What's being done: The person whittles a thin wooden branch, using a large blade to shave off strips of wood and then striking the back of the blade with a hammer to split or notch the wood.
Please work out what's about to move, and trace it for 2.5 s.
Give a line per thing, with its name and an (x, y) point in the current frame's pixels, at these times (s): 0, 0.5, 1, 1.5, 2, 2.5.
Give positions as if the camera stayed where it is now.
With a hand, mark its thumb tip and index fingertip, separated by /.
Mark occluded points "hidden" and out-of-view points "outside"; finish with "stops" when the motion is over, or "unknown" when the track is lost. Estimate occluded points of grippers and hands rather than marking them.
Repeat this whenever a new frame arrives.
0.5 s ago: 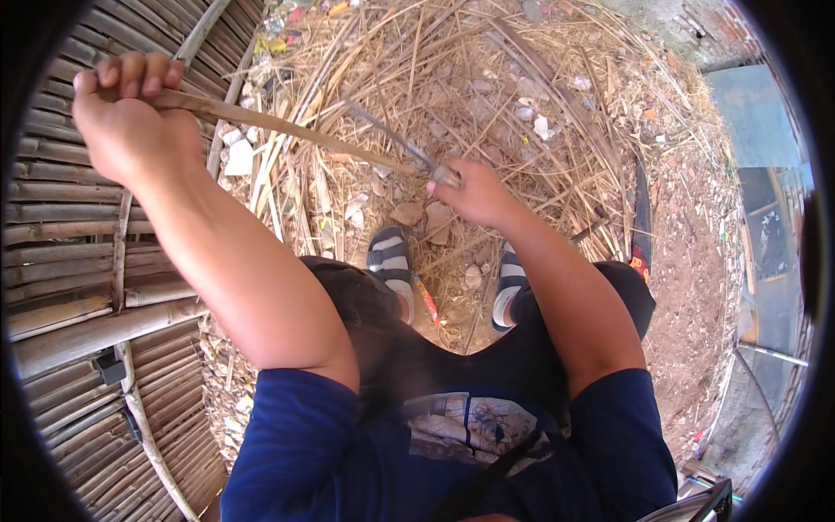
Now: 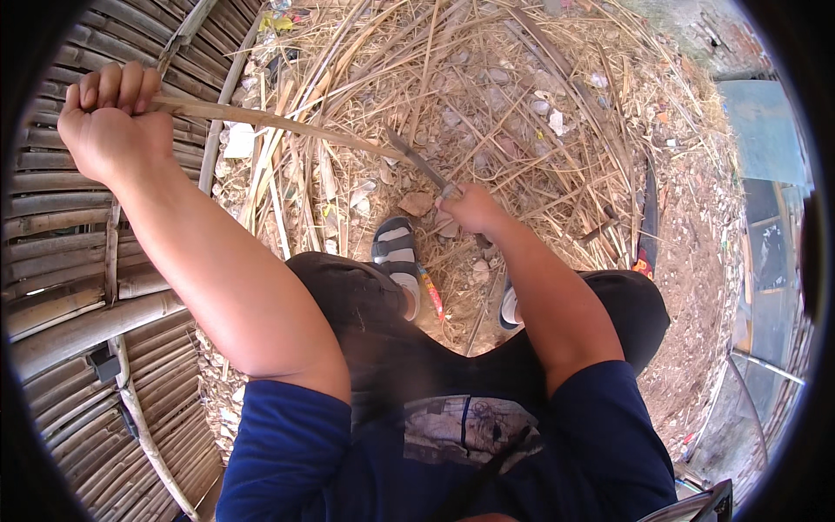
thin wooden strip: (287, 124) (287, 125) (291, 129) (299, 133) (306, 134) (277, 125)
large machete blade: (424, 166) (421, 172) (407, 164) (437, 185) (441, 185) (475, 83)
left hand: (87, 83)/(95, 97) (86, 92)/(96, 103) (89, 92)/(96, 105) (84, 104)/(92, 114) (87, 105)/(90, 119) unknown
right hand: (439, 201)/(452, 194) (452, 217)/(460, 204) (447, 210)/(451, 196) (452, 225)/(456, 219) (457, 230)/(461, 225) (448, 142)/(454, 138)

